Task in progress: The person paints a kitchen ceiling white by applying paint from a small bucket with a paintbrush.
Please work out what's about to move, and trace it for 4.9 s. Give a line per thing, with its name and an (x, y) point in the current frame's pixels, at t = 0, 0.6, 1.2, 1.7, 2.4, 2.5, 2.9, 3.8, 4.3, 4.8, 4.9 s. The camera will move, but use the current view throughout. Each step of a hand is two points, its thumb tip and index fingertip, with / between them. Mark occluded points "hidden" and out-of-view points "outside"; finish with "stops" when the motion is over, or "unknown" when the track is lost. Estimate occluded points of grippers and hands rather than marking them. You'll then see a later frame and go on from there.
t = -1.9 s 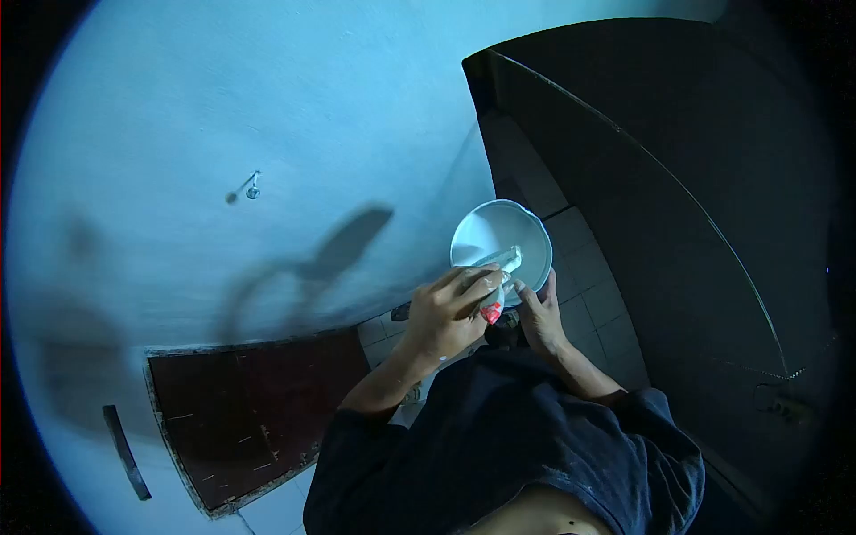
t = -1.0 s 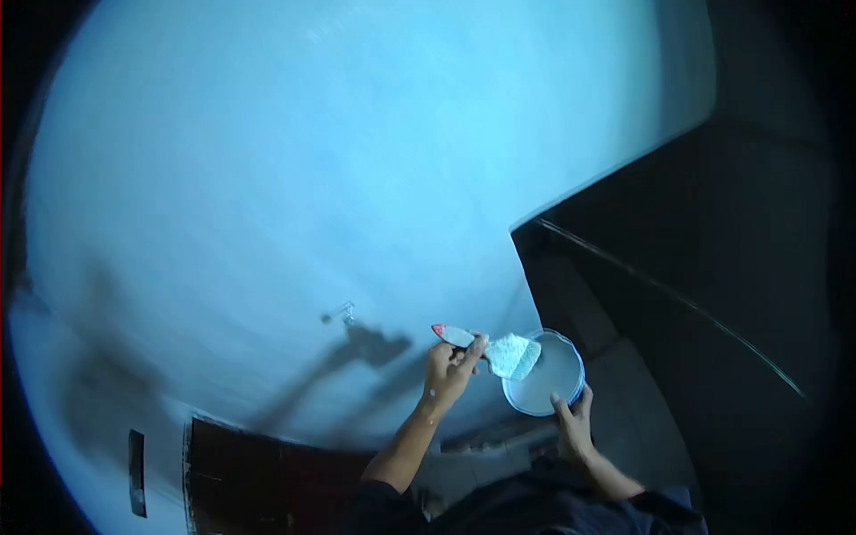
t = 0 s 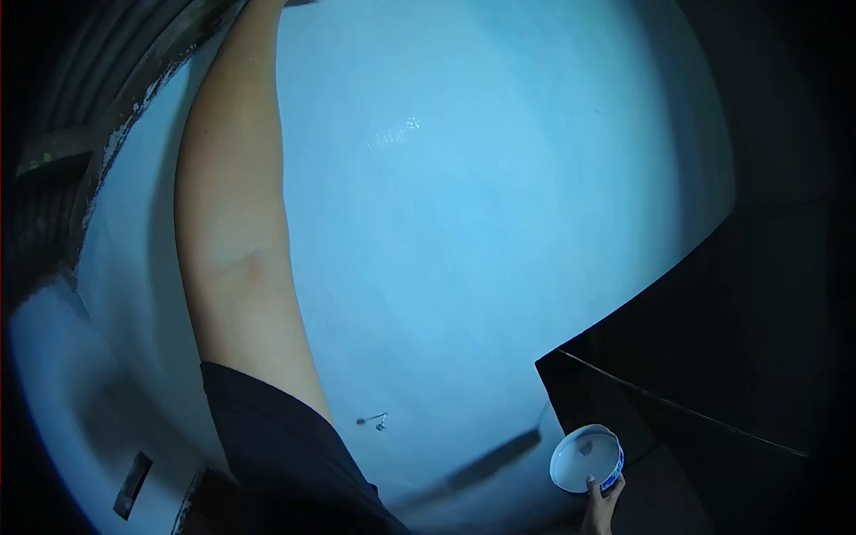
paintbrush with red-tipped handle: (343, 19) (360, 7) (429, 27) (466, 46) (386, 38) (489, 139) hidden hidden (392, 24) (495, 159) (422, 76)
small blue and white paint bucket: (587, 459) (587, 464) (588, 468) (604, 474) (602, 480) (603, 479) (608, 482) (598, 485) (604, 485) stops
left hand: outside outside (421, 0)/(403, 6) (468, 51)/(461, 42) (389, 41)/(387, 27) (485, 135)/(494, 123) outside outside (400, 13)/(378, 12) (482, 148)/(475, 139) (424, 71)/(411, 74)
right hand: (590, 478)/(613, 467) (590, 482)/(615, 469) (590, 487)/(616, 472) (607, 493)/(630, 478) (607, 500)/(630, 482) (608, 501)/(631, 483) (614, 499)/(636, 483) (604, 506)/(625, 488) (610, 506)/(632, 487) unknown

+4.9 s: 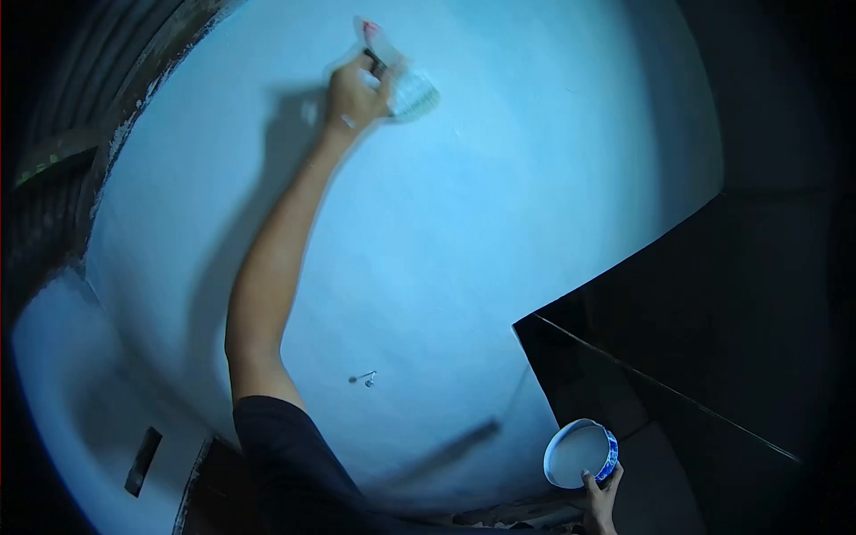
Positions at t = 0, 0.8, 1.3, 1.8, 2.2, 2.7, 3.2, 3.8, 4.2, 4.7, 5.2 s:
paintbrush with red-tipped handle: (397, 71) (307, 19) (401, 49) (539, 270) (535, 404) (555, 414) (564, 417) (543, 355) (547, 133) (561, 264) (494, 146)
small blue and white paint bucket: (580, 455) (594, 458) (593, 457) (582, 447) (579, 443) (578, 442) (580, 441) (593, 452) stops
left hand: (398, 67)/(389, 69) (324, 21)/(311, 20) (407, 61)/(394, 58) (526, 268)/(536, 259) (538, 399)/(537, 397) (560, 409)/(557, 409) (568, 424)/(569, 420) (550, 352)/(543, 345) (549, 100)/(535, 97) (562, 267)/(567, 262) (501, 160)/(503, 151)
right hand: (587, 474)/(609, 457) (599, 479)/(620, 464) (596, 477)/(620, 464) (589, 467)/(608, 455) (586, 463)/(604, 453) (586, 460)/(600, 452) (587, 460)/(603, 452) (599, 475)/(618, 466) stops

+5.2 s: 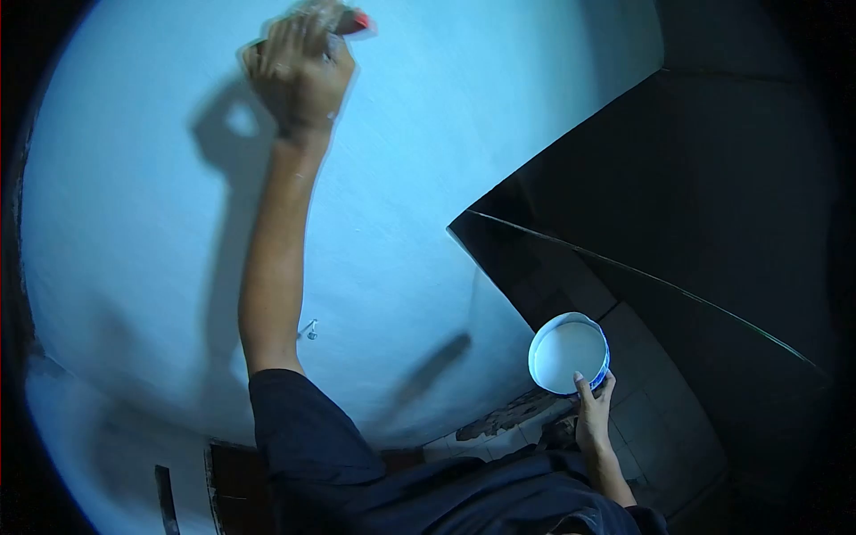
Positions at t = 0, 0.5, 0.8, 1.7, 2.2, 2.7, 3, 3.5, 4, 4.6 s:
paintbrush with red-tipped handle: (334, 19) (371, 121) (441, 199) (436, 219) (346, 82) outside (323, 1) outside outside (341, 97)
left hand: (347, 34)/(347, 21) (379, 126)/(376, 119) (453, 200)/(449, 195) (436, 214)/(434, 211) outside outside (331, 6)/outside outside outside (336, 104)/(330, 98)

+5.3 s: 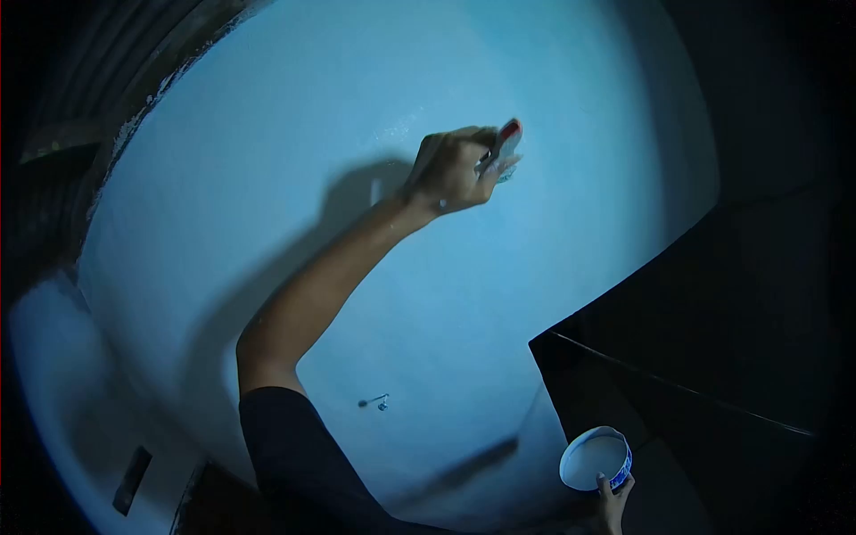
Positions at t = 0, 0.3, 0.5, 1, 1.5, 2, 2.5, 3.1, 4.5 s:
paintbrush with red-tipped handle: (503, 151) (334, 8) (343, 8) (365, 10) (431, 69) (273, 22) (532, 364) (538, 423) (562, 360)
small blue and white paint bucket: (595, 460) (594, 462) (597, 461) (598, 462) (595, 457) (589, 468) (589, 463) (577, 450) (585, 457)
left hand: (492, 145)/(484, 140) outside outside outside (428, 62)/(423, 55) (286, 14)/(274, 11) (526, 369)/(528, 358) (541, 415)/(540, 413) (558, 365)/(567, 352)
right hand: (602, 478)/(620, 468) (598, 479)/(617, 471) (600, 475)/(621, 469) (601, 477)/(622, 469) (602, 474)/(620, 465) (595, 485)/(614, 476) (598, 480)/(617, 471) (587, 467)/(600, 461) (594, 476)/(611, 466)

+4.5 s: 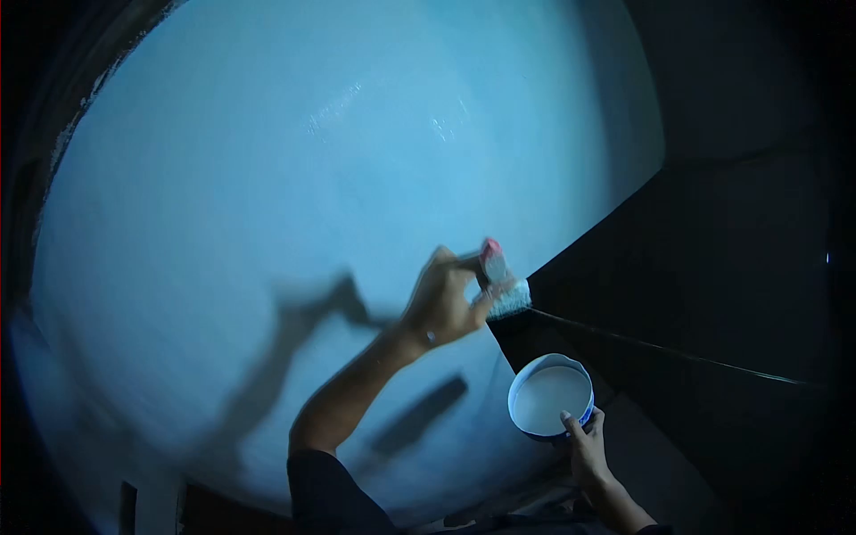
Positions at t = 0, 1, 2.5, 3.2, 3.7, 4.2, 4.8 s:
paintbrush with red-tipped handle: (500, 281) (398, 12) (329, 4) (258, 8) (348, 65) (415, 76) (356, 7)
small blue and white paint bucket: (551, 396) (552, 405) (550, 413) (548, 418) (547, 419) (552, 416) (555, 411)
left hand: (497, 287)/(504, 272) (401, 15)/(402, 4) (336, 3)/outside (269, 0)/outside (347, 55)/(335, 50) (414, 85)/(421, 73) (367, 3)/(354, 2)
right hand: (565, 414)/(581, 404) (563, 418)/(574, 413) (563, 426)/(575, 419) (558, 430)/(572, 423) (559, 432)/(571, 424) (563, 429)/(575, 422) (566, 423)/(577, 418)

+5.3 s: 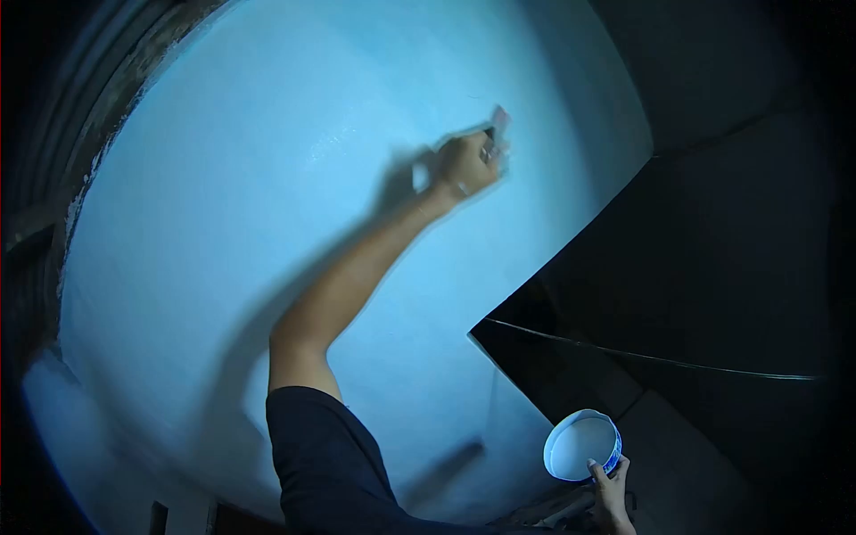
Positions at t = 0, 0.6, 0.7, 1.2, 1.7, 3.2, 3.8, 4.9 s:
paintbrush with red-tipped handle: (498, 139) (509, 183) (526, 216) (410, 60) (497, 139) (548, 408) (575, 422) (494, 311)
left hand: (498, 140)/(485, 141) (500, 180)/(501, 175) (520, 207)/(516, 201) (412, 66)/(408, 63) (499, 147)/(494, 145) (552, 405)/(550, 401) (568, 432)/(575, 420) (490, 301)/(490, 297)

